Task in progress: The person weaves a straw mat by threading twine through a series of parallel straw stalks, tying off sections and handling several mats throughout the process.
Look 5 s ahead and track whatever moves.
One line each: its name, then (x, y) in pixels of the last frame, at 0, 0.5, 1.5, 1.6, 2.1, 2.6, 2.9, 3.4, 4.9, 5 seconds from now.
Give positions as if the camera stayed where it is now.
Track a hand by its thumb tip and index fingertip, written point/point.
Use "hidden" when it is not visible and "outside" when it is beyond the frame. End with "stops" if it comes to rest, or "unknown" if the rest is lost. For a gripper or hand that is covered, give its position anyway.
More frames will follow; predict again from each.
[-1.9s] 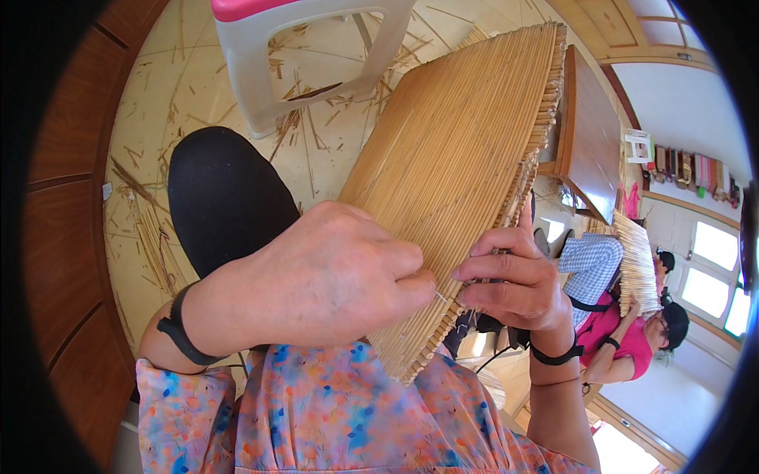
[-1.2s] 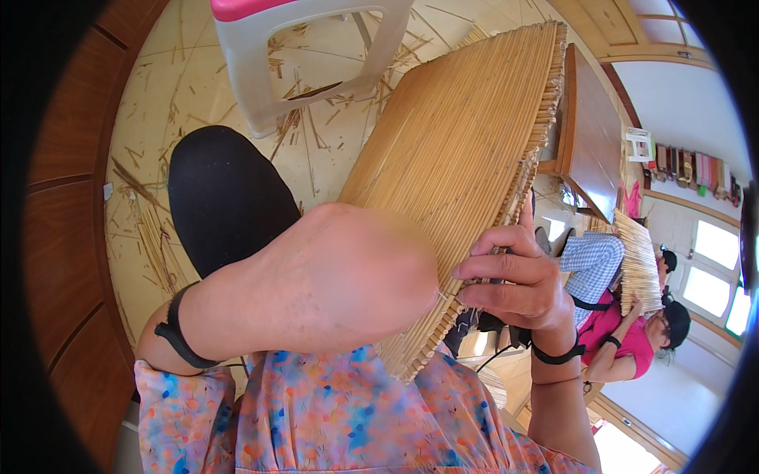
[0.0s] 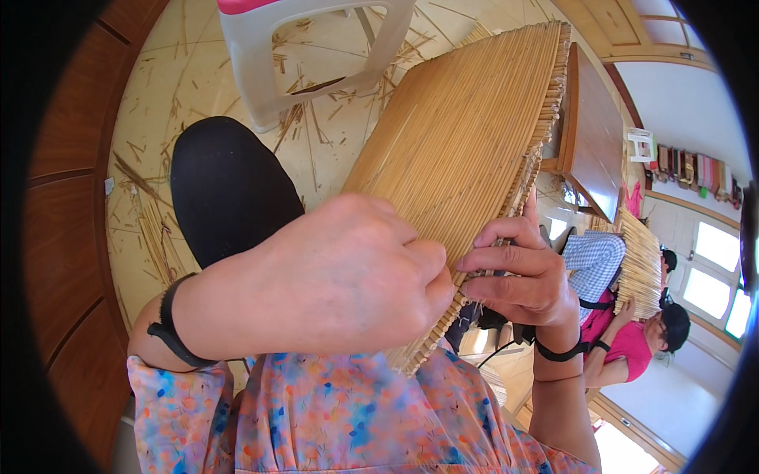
stitched straw mat: (460, 156) (461, 155) (457, 155) (457, 154) (463, 157) (482, 164) (491, 159) (510, 132) (482, 195) (467, 191)
needle threaded with white twine: hidden hidden hidden hidden hidden hidden hidden hidden (432, 117) (416, 125)
left hand: (394, 288)/(420, 273) (400, 289)/(422, 273) (401, 306)/(410, 288) (404, 307)/(411, 290) (421, 300)/(426, 289) (416, 285)/(425, 279) (417, 287)/(429, 282) (334, 241)/(356, 224) (390, 99)/(387, 83) (386, 143)/(379, 137)
right hand: (473, 293)/(473, 292) (474, 291)/(474, 292) (475, 292)/(475, 293) (476, 294)/(475, 293) (480, 289)/(477, 291) (462, 279)/(464, 278) (458, 275)/(467, 277) (436, 256)/(435, 242) (446, 116)/(463, 118) (433, 116)/(451, 118)

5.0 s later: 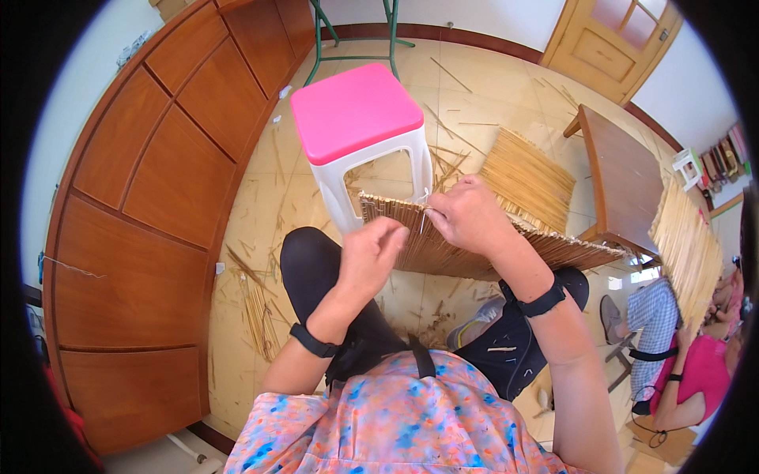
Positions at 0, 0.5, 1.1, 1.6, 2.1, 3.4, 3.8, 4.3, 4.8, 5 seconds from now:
stitched straw mat: (465, 256) (463, 256) (470, 246) (471, 252) (460, 255) (443, 241) (459, 235) (462, 245) stops
needle threaded with white twine: (422, 220) (428, 216) (401, 220) (403, 208) (426, 263) (406, 285) (394, 242) (426, 226) stops
left hand: (404, 233)/(402, 231) (429, 221)/(430, 238) (392, 226)/(392, 219) (402, 213)/(405, 218) (416, 274)/(416, 270) (395, 303)/(394, 281) (388, 255)/(393, 254) (423, 239)/(424, 239) stops
right hand: (431, 213)/(443, 212) (437, 215)/(449, 215) (443, 200)/(448, 197) (440, 208)/(446, 204) (437, 223)/(446, 217) (443, 248)/(453, 237) (448, 210)/(454, 199) (446, 209)/(451, 202) (446, 209)/(455, 208) (445, 208)/(455, 207)

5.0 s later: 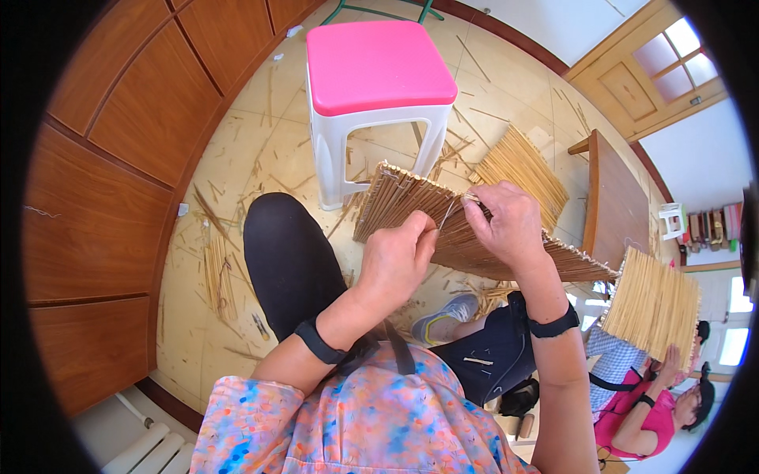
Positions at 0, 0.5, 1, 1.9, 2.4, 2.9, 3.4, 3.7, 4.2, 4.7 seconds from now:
stitched straw mat: (470, 243) (470, 243) (471, 244) (471, 246) (464, 249) (477, 259) (461, 261) (463, 257) (466, 257) (466, 265)
needle threaded with white twine: (445, 217) (448, 217) (447, 217) (448, 217) (444, 230) (426, 288) (413, 309) (413, 306) hidden hidden
left hand: (432, 233)/(428, 230) (438, 240)/(437, 228) (438, 238)/(438, 225) (438, 239)/(438, 227) (432, 248)/(434, 240) (412, 302)/(418, 294) (399, 326)/(404, 314) (399, 322)/(404, 309) (403, 318)/(408, 305) (403, 310)/(404, 313)
right hand: (466, 201)/(476, 202) (468, 201)/(475, 200) (467, 201)/(475, 200) (465, 204)/(475, 203) (466, 222)/(476, 220) (451, 285)/(458, 264) (440, 303)/(451, 282) (441, 301)/(452, 282) (442, 301)/(452, 283) (433, 306)/(444, 286)

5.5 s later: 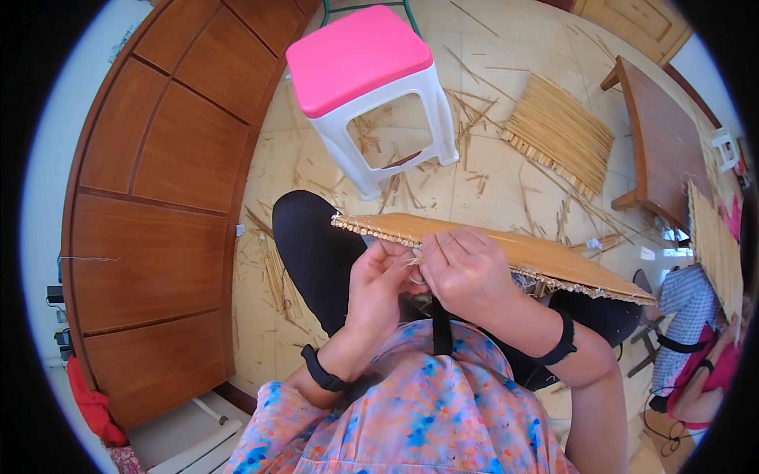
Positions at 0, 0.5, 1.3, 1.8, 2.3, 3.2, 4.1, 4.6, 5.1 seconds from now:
stitched straw mat: (492, 246) (500, 256) (535, 271) (529, 269) (530, 261) (532, 276) (532, 268) (528, 273) (532, 276)
needle threaded with white twine: hidden hidden hidden hidden hidden (471, 234) (464, 268) (468, 245) (442, 247)
left hand: (407, 253)/(409, 253) (406, 253)/(392, 249) (474, 317)/(470, 317) (484, 307)/(477, 309) (488, 327)/(473, 318) (478, 268)/(464, 288) (467, 255)/(453, 271) (473, 273)/(463, 259) (440, 271)/(442, 268)
right hand: (431, 265)/(430, 242) (432, 267)/(434, 249) (499, 331)/(493, 319) (497, 337)/(495, 324) (502, 332)/(499, 320) (505, 342)/(501, 333) (488, 332)/(491, 310) (484, 327)/(489, 311) (488, 325)/(489, 305)

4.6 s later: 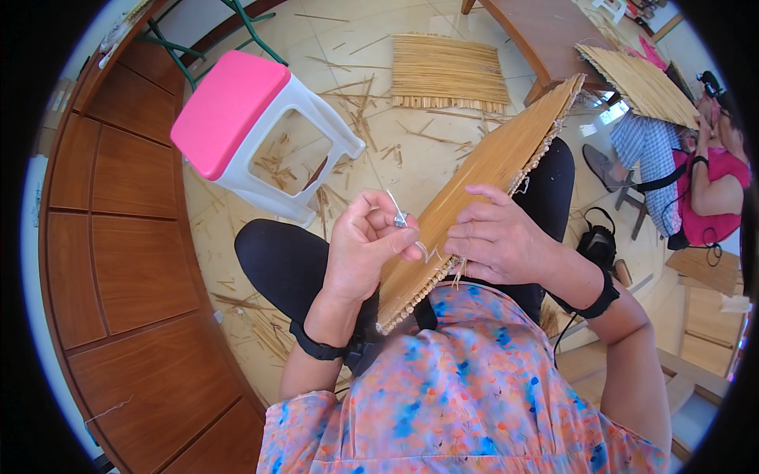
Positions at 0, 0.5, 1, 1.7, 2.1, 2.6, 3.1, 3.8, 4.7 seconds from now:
stitched straw mat: (465, 196) (470, 196) (495, 171) (489, 165) (490, 181) (469, 197) (470, 192) (471, 191) (476, 188)
needle threaded with white twine: (393, 203) (365, 215) (371, 199) (387, 170) (382, 193) (430, 273) (446, 277) hidden hidden
left hand: (413, 224)/(396, 217) (375, 236)/(376, 233) (356, 212)/(364, 199) (388, 176)/(392, 183) (385, 213)/(392, 206) (403, 268)/(416, 257) (418, 268)/(431, 255) (422, 271)/(432, 257) (416, 264)/(420, 250)
right hand: (457, 267)/(450, 249) (460, 263)/(447, 244) (446, 250)/(452, 239) (429, 239)/(434, 224) (456, 278)/(452, 259) (483, 269)/(475, 258) (490, 266)/(483, 263) (491, 267)/(484, 263) (490, 278)/(480, 262)

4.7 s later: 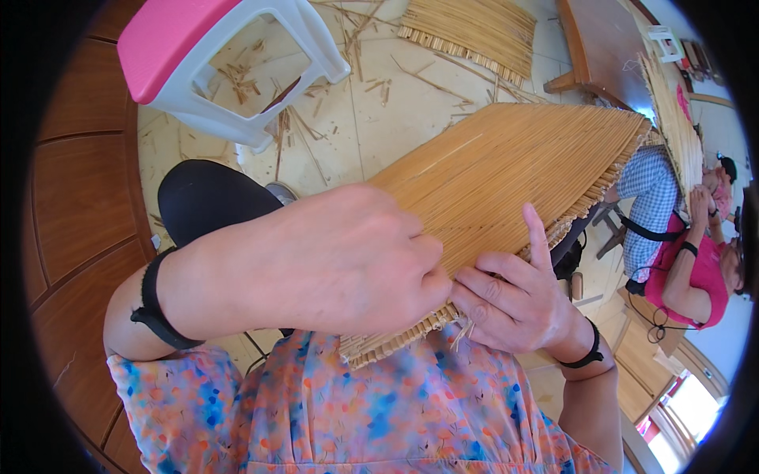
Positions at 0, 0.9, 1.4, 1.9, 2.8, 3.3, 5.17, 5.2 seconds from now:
stitched straw mat: (486, 196) (480, 191) (477, 184) (415, 165) (433, 92) (428, 81) stops
needle threaded with white twine: hidden hidden hidden hidden (376, 46) (357, 72) (327, 62) (326, 62)
left hand: (385, 286)/(396, 274) (416, 316)/(414, 305) (425, 291)/(417, 284) (333, 178)/(335, 141) (376, 55)/(392, 76) (359, 91)/(358, 104) (308, 88)/(311, 79) (308, 89)/(311, 81)
right hand: (467, 312)/(462, 293) (463, 312)/(462, 293) (459, 286)/(461, 278) (433, 168)/(429, 155) (384, 35)/(384, 31) (373, 12)/(379, 10) (364, 19)/(371, 11) (365, 20)/(371, 11)

